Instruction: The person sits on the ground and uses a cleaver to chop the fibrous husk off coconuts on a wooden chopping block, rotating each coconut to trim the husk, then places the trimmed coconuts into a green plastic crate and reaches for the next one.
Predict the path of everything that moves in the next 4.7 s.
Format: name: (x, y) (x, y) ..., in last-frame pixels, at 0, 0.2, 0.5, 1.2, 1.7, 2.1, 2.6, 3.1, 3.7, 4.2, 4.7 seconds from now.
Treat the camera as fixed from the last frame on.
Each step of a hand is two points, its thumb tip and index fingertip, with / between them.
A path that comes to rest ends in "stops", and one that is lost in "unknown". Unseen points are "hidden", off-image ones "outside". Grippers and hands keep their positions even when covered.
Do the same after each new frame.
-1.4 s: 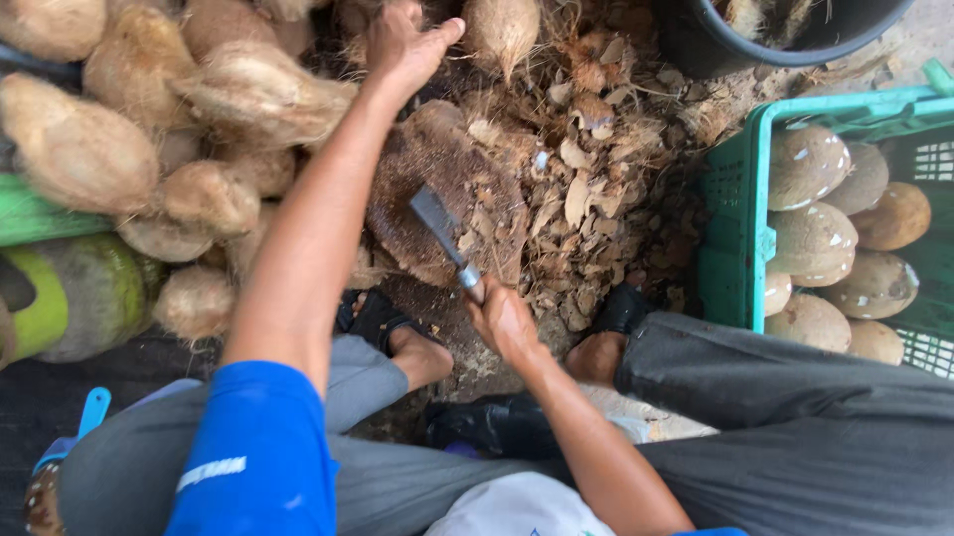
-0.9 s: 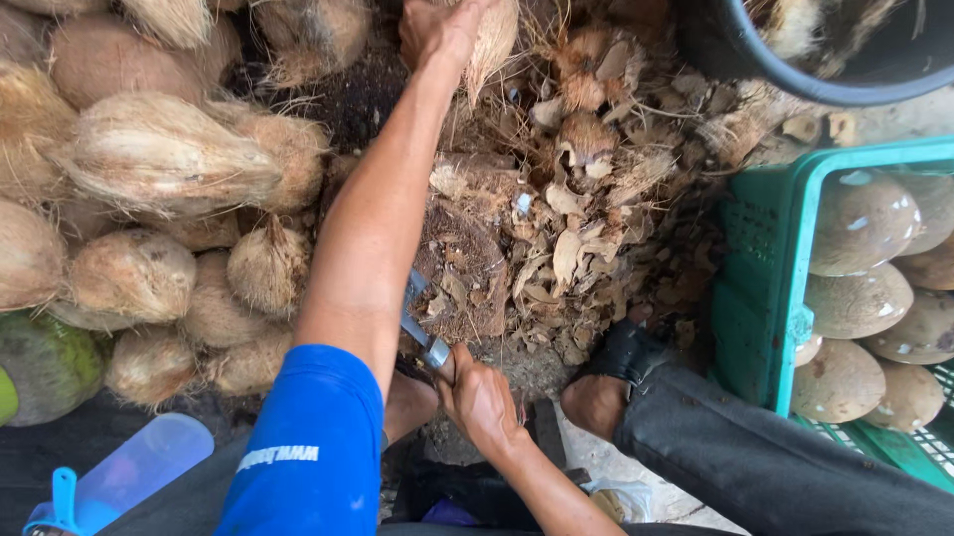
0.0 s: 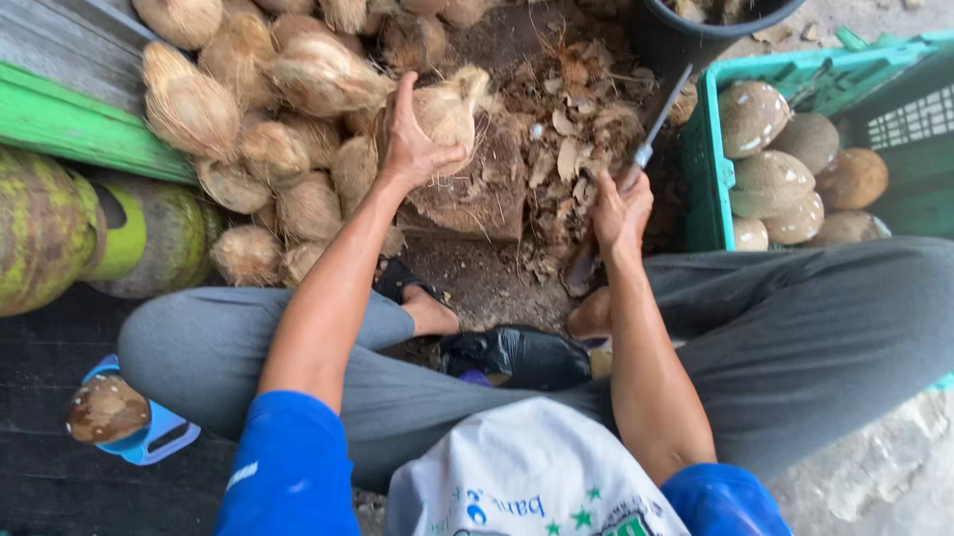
cleaver with wooden handle: (642, 155) (598, 147) (601, 103) (510, 191) (513, 194) (509, 203) (499, 201) (562, 161) (547, 167) stops
fibrous tan coconut: (440, 119) (462, 156) (455, 154) (454, 160) (448, 164) (449, 165) (432, 158) (439, 154) (440, 167) (429, 128) (429, 136)
tuft of coconut husk: hidden hidden hidden hidden hidden hidden (490, 139) (490, 139) (485, 166) (477, 273) hidden
left hand: (471, 149)/(417, 62) (482, 184)/(444, 96) (437, 110)/(432, 123) (446, 123)/(438, 124) (443, 132)/(436, 133) (446, 129)/(436, 129) (409, 122)/(413, 134) (462, 159)/(425, 119) (463, 180)/(442, 126) (448, 97)/(421, 78) (460, 115)/(400, 86)
right hand: (594, 164)/(601, 170) (564, 173)/(572, 178) (567, 141)/(571, 145) (505, 198)/(505, 211) (497, 219)/(505, 232) (500, 216)/(499, 225) (485, 228)/(490, 237) (546, 181)/(575, 165) (464, 183)/(465, 158) (462, 267)/(472, 268) unknown

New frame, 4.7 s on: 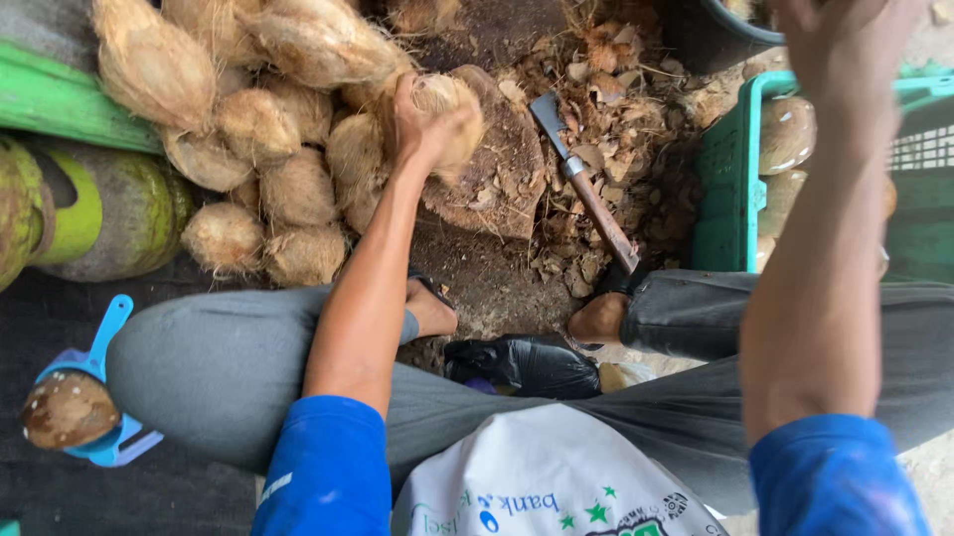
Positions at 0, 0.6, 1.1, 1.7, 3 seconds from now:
cleaver with wooden handle: (572, 167) (571, 160) (608, 138) (538, 199) (512, 168)
fibrous tan coconut: (444, 119) (458, 144) (463, 150) (465, 153) (435, 161)
left hand: (480, 97)/(412, 54) (468, 101)/(430, 92) (449, 92)/(436, 114) (469, 103)/(452, 114) (414, 113)/(419, 115)

